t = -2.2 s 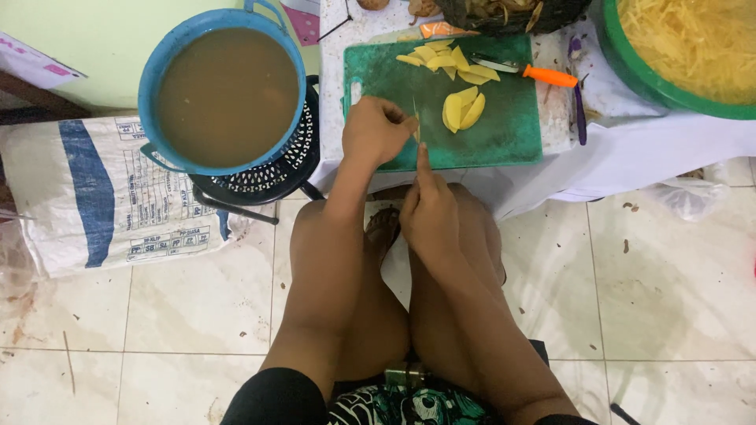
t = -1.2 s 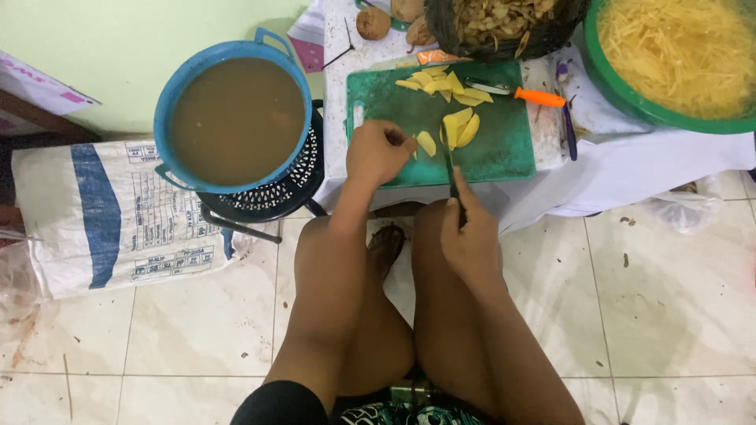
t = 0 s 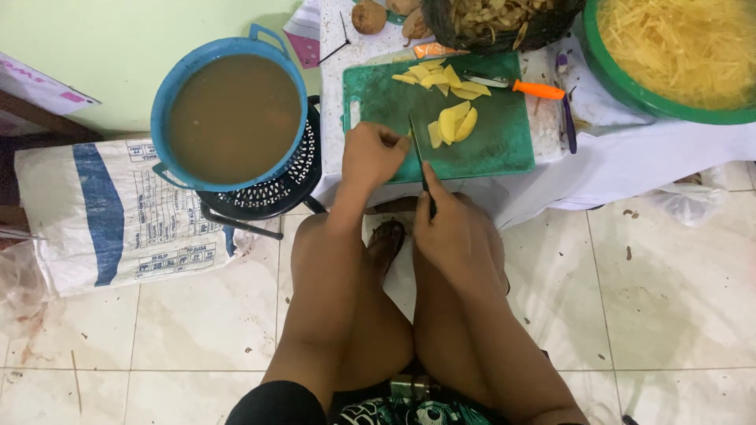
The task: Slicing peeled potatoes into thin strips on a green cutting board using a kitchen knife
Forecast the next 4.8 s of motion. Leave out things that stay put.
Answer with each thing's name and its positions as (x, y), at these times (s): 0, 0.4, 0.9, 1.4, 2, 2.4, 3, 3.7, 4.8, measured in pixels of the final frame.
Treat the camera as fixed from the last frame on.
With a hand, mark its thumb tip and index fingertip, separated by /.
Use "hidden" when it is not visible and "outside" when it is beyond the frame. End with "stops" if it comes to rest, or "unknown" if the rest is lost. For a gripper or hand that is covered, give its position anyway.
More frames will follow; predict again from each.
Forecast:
black-handled kitchen knife: (421, 162) (414, 157) (415, 157) (410, 155) (410, 153) (410, 151) (412, 157) (405, 156) (460, 157)
small peeled potato piece: (408, 141) (404, 139) (406, 140) (404, 140) (405, 139) (405, 137) (404, 134) (392, 101) hidden
small oval potato slice: hidden hidden hidden hidden hidden hidden hidden (402, 140) (399, 111)
left hand: (399, 143)/(398, 146) (393, 138)/(399, 145) (398, 145)/(400, 142) (395, 145)/(400, 140) (395, 145)/(399, 140) (400, 141)/(400, 139) (402, 137)/(398, 132) (387, 105)/(384, 98) (429, 105)/(407, 66)
right hand: (426, 201)/(424, 165) (420, 193)/(419, 158) (422, 202)/(422, 164) (416, 200)/(416, 162) (413, 196)/(415, 158) (416, 193)/(416, 156) (419, 202)/(416, 167) (417, 202)/(401, 167) (456, 200)/(472, 169)

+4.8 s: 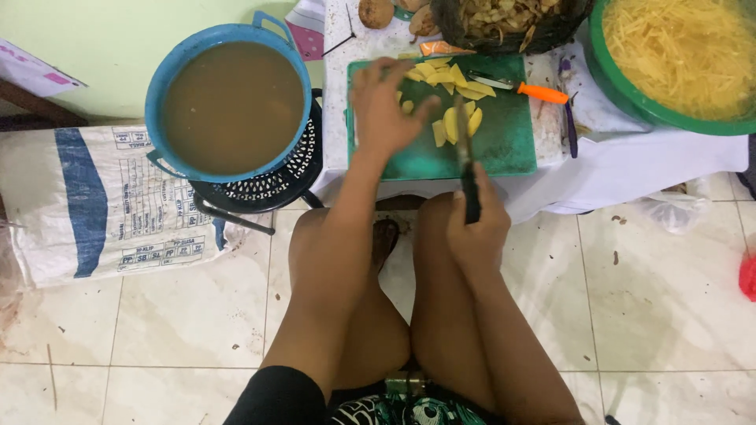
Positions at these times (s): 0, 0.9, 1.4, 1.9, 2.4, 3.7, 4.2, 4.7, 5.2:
black-handled kitchen knife: (465, 155) (473, 161) (496, 136) (477, 105) (439, 158) (423, 156) (423, 159) (417, 149) (421, 159)
peeled potato wedge: (475, 122) (409, 74) (402, 113) (413, 147) (413, 144) (412, 137) stops
bunch of potato slices: (450, 124) (450, 124) (444, 108) (443, 96) (441, 89) stops
left hand: (434, 102)/(414, 63) (403, 92)/(399, 70) (388, 125)/(400, 105) (405, 147)/(421, 137) (404, 145)/(406, 139) stops
right hand: (460, 198)/(477, 166) (487, 192)/(487, 170) (530, 146)/(513, 128) (508, 122)/(504, 114) (447, 186)/(449, 171) (433, 198)/(424, 157) (433, 205)/(426, 158) (423, 196)/(419, 156) (430, 203)/(423, 155)

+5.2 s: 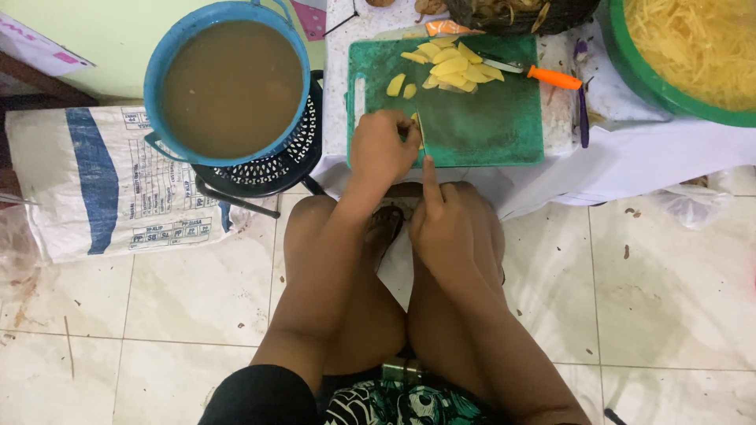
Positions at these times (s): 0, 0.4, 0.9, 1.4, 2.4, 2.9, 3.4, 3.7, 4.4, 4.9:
black-handled kitchen knife: (425, 151) (425, 148) (424, 146) (465, 146) (451, 148) (424, 153) (420, 152) (420, 145) stops
left hand: (409, 133)/(407, 128) (409, 131)/(409, 128) (410, 133)/(409, 132) (432, 140)/(454, 118) (419, 125)/(429, 90) (409, 129)/(408, 128) stops
right hand: (433, 198)/(427, 147) (431, 198)/(433, 144) (426, 195)/(428, 153) (468, 198)/(461, 158) (450, 198)/(456, 158) (430, 195)/(425, 153) (424, 206)/(424, 161) (424, 196)/(423, 152) (423, 198)/(422, 154) (420, 191)/(420, 145)

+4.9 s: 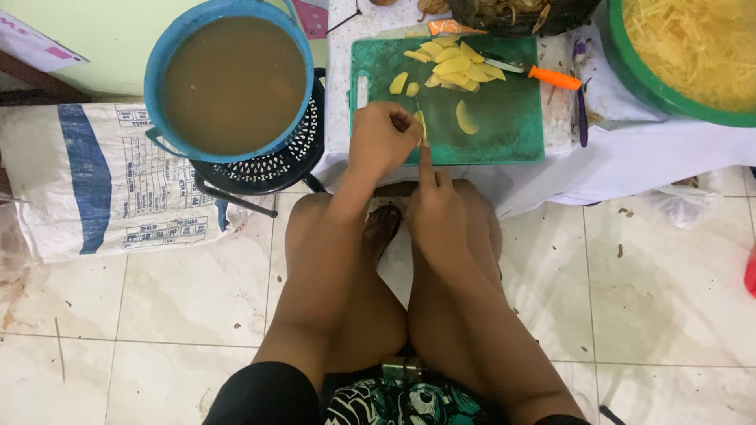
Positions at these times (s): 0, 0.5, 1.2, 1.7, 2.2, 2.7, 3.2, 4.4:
black-handled kitchen knife: (423, 138) (458, 157) (477, 143) (430, 150) (429, 149) (431, 151) (430, 150) (425, 145)
left hand: (410, 126)/(409, 130) (410, 124)/(407, 126) (419, 118)/(429, 84) (408, 127)/(419, 115) (409, 130)/(408, 132) (403, 134)/(401, 136) (401, 137)/(403, 131) (408, 129)/(412, 126)
right hand: (424, 189)/(424, 143) (467, 191)/(465, 157) (473, 190)/(482, 153) (439, 189)/(435, 157) (433, 193)/(432, 160) (438, 193)/(436, 157) (437, 195)/(432, 151) (428, 192)/(428, 149)

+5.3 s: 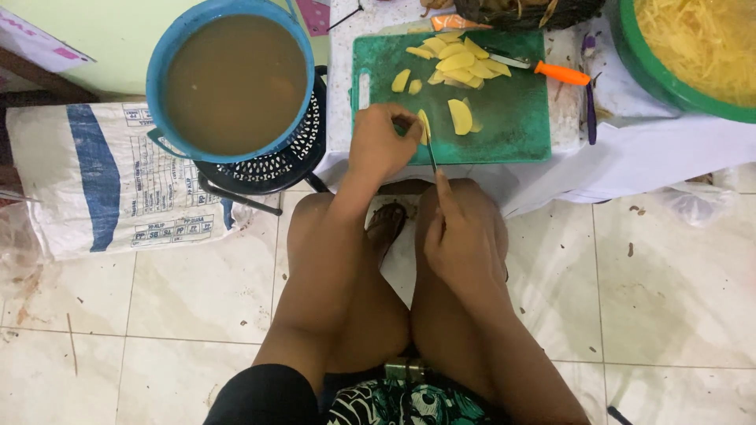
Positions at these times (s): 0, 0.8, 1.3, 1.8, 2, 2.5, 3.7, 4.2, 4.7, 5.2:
black-handled kitchen knife: (432, 159) (454, 140) (446, 140) (459, 134) (452, 141) (433, 150) (430, 149) (457, 145) (435, 149) (432, 147)
left hand: (413, 124)/(416, 122) (418, 125)/(415, 124) (420, 126)/(414, 117) (448, 142)/(472, 120) (438, 134)/(454, 77) (417, 132)/(417, 125) (413, 136)/(417, 131) (412, 129)/(415, 126) (415, 129)/(414, 132) (415, 132)/(417, 133)
right hand: (442, 212)/(439, 161) (459, 185)/(459, 145) (449, 192)/(449, 148) (464, 191)/(458, 148) (452, 199)/(456, 152) (436, 192)/(438, 156) (436, 201)/(436, 154) (461, 194)/(464, 154) (441, 191)/(442, 154) (437, 193)/(436, 151)

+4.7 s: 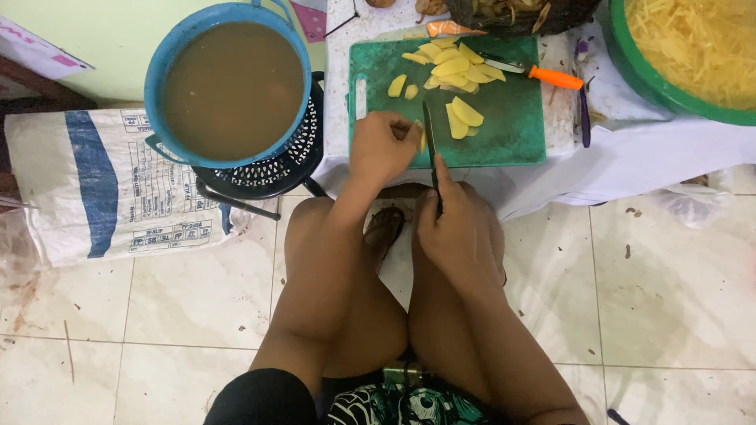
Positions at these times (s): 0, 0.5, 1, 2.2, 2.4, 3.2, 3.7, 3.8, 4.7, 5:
black-handled kitchen knife: (431, 151) (428, 149) (430, 150) (426, 145) (427, 141) (461, 143) (455, 152) (455, 148) (426, 152) (423, 151)
left hand: (412, 131)/(411, 134) (411, 134)/(414, 135) (413, 130)/(412, 135) (413, 131)/(413, 137) (411, 130)/(413, 133) (421, 124)/(419, 113) (458, 133)/(467, 105) (436, 107)/(435, 73) (408, 131)/(412, 132) (407, 130)/(411, 132)
right hand: (438, 193)/(438, 155) (434, 195)/(432, 153) (433, 206)/(433, 157) (428, 196)/(429, 152) (433, 191)/(429, 146) (472, 197)/(457, 158) (454, 208)/(452, 163) (456, 200)/(462, 157) (428, 208)/(427, 161) (423, 206)/(426, 157)

